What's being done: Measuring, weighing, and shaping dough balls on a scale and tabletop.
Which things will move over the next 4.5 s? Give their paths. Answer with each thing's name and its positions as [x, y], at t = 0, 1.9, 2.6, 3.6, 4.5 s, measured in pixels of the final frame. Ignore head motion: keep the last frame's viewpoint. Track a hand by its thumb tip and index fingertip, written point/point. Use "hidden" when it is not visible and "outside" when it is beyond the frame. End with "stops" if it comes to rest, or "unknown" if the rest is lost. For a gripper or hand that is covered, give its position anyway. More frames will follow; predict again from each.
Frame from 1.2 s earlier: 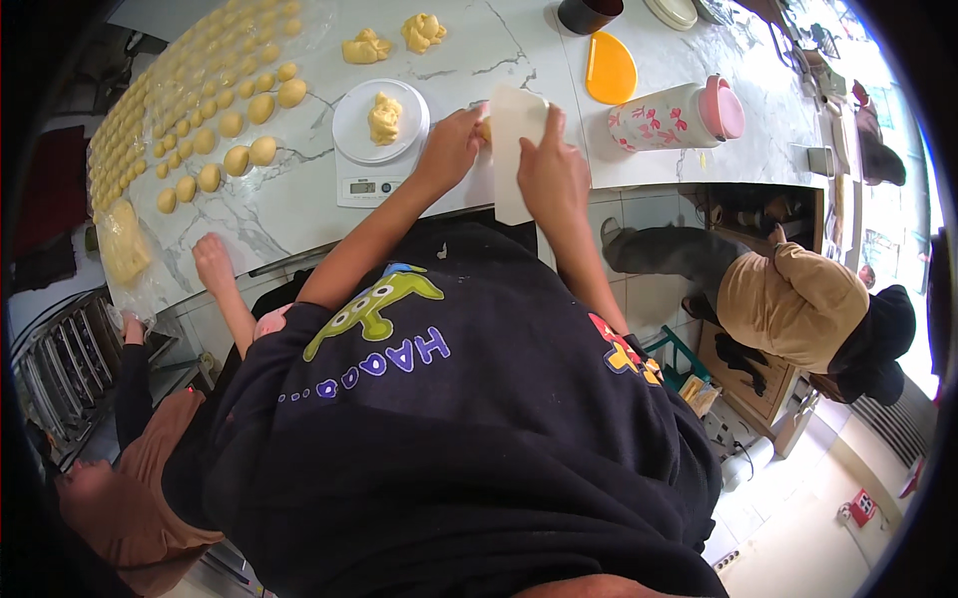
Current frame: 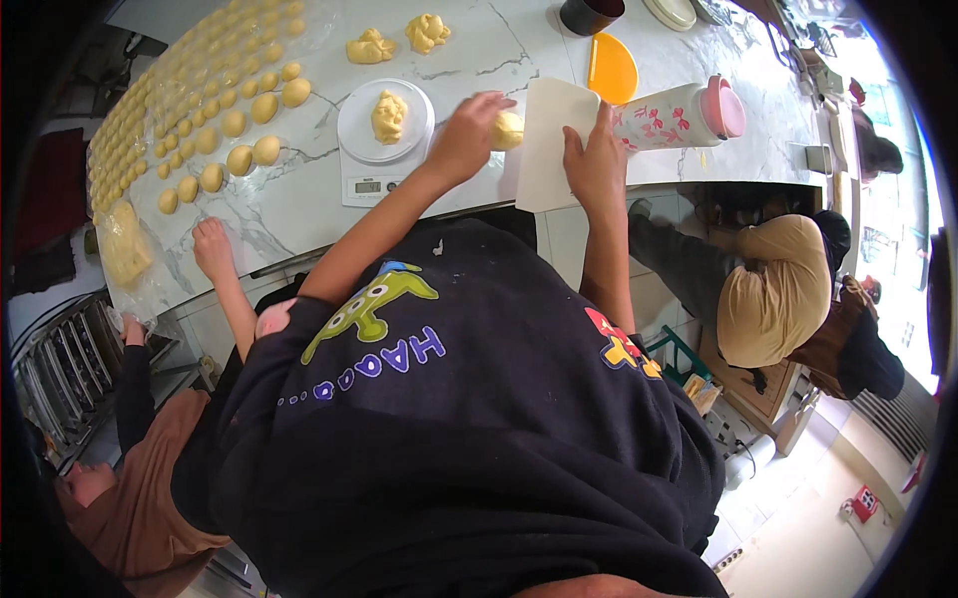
white plastic dough scraper: [555, 144] [557, 139] [480, 160] [534, 130] [528, 134]
lumpy yellow dough portion: [389, 117] [389, 117] [389, 117] [389, 117] [389, 23]
smooth yellow dough lump: [507, 130] [509, 132] hidden [487, 129] [487, 129]
left hand: [486, 125]/[510, 103] [503, 150]/[510, 113] [465, 147]/[463, 151] [373, 70]/[352, 55] [407, 23]/[390, 16]
right hand: [570, 125]/[601, 97] [577, 126]/[608, 102] [489, 156]/[500, 120] [546, 114]/[576, 87] [543, 122]/[574, 96]

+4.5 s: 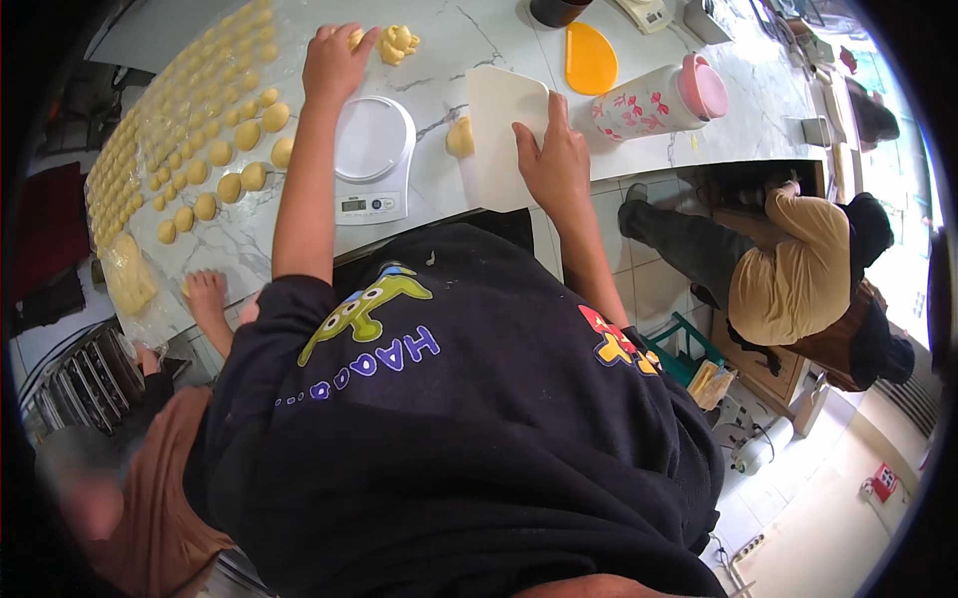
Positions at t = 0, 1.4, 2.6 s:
white plastic dough scraper: [503, 138] [543, 126] [295, 266]
lumpy yellow dough portion: [356, 40] [341, 68] [341, 68]
left hand: [373, 39]/[358, 34] [361, 116]/[274, 73] [272, 270]/[252, 241]
right hand: [517, 123]/[546, 93] [555, 113]/[587, 88] [508, 125]/[519, 94]

